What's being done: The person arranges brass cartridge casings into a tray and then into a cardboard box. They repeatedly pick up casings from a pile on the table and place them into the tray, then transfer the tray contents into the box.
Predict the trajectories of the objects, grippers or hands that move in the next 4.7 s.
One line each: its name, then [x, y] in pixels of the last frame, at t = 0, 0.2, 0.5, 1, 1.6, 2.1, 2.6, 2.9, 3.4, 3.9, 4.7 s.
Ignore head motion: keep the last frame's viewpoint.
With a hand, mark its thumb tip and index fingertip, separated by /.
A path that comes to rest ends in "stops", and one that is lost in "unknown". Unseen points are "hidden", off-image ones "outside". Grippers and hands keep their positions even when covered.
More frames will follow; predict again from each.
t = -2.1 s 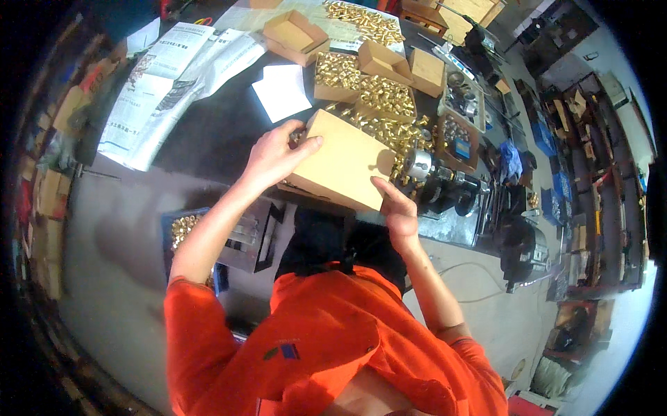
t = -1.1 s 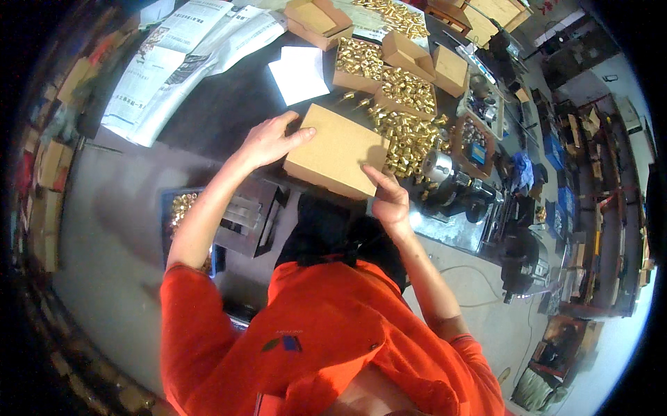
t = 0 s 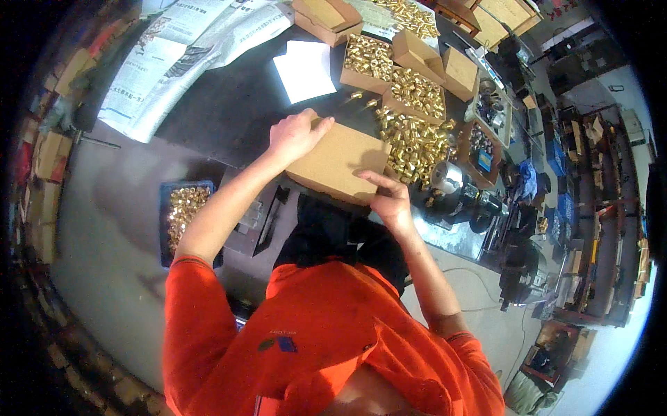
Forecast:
closed cardboard box: [338, 161] [335, 163] [335, 157] [285, 141] [247, 107] [242, 112] [257, 108] [256, 109] [238, 105] [235, 107] [212, 85]
open cardboard tray: [418, 55] [418, 55] [418, 55] [418, 55] [418, 55] [418, 55] [418, 55] [418, 55] [416, 61] [404, 53] [381, 7]
left hand: [330, 121]/[311, 125] [328, 122]/[318, 120] [321, 157]/[313, 138] [247, 124]/[251, 120] [232, 87]/[229, 80] [259, 84]/[256, 78] [233, 93]/[230, 77] [232, 92]/[230, 76] [285, 118]/[287, 98] [276, 123]/[282, 103] [226, 109]/[238, 86]
right hand: [374, 201]/[361, 173] [372, 175]/[368, 144] [370, 162]/[363, 149] [293, 157]/[298, 140] [256, 129]/[255, 113] [273, 142]/[261, 118] [224, 119]/[225, 119] [232, 120]/[229, 120] [407, 44]/[406, 43] [416, 69]/[419, 68] [409, 117]/[387, 58]

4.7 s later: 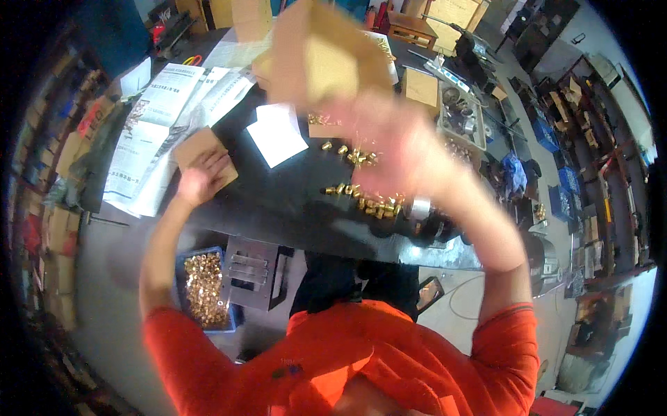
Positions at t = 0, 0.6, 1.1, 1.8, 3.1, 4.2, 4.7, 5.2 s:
open cardboard tray: [328, 60] [354, 231] [350, 238] [344, 240] stops
brass casing: [328, 190] [328, 190] [331, 188] [365, 231] [377, 232] [383, 233] stops
left hand: [221, 179]/[227, 158] [318, 217]/[318, 200] [330, 192]/[330, 179] [359, 230]/[360, 221] [370, 236]/[373, 232] [380, 235]/[376, 230] [341, 188]/[340, 178] [333, 192]/[331, 190]
right hand: [364, 167]/[327, 123] [344, 299]/[343, 276] [371, 298]/[368, 281] stops

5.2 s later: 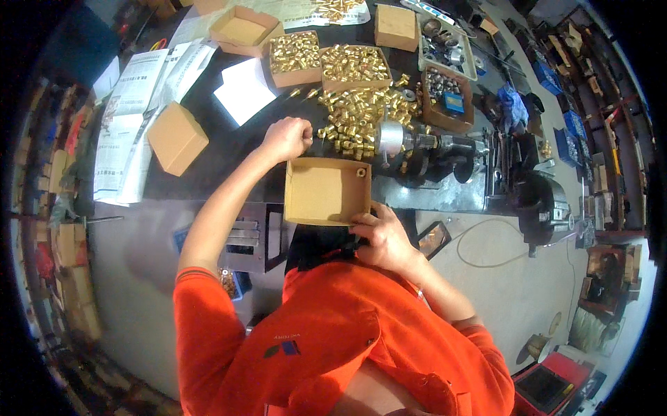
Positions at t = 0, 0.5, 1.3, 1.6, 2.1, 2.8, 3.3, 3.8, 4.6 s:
brass casing: [308, 138] [344, 172] stops
brass casing: [321, 133] [321, 133] [321, 133] [322, 130] [307, 129] [294, 127] [339, 169] stops
left hand: [306, 140]/[303, 138] [342, 178]/[339, 175] [351, 180]/[349, 174] [325, 131]/[319, 123] [305, 132]/[303, 127] [296, 134]/[293, 130] [337, 177]/[334, 173] [340, 176]/[336, 170] [316, 129]/[314, 122]

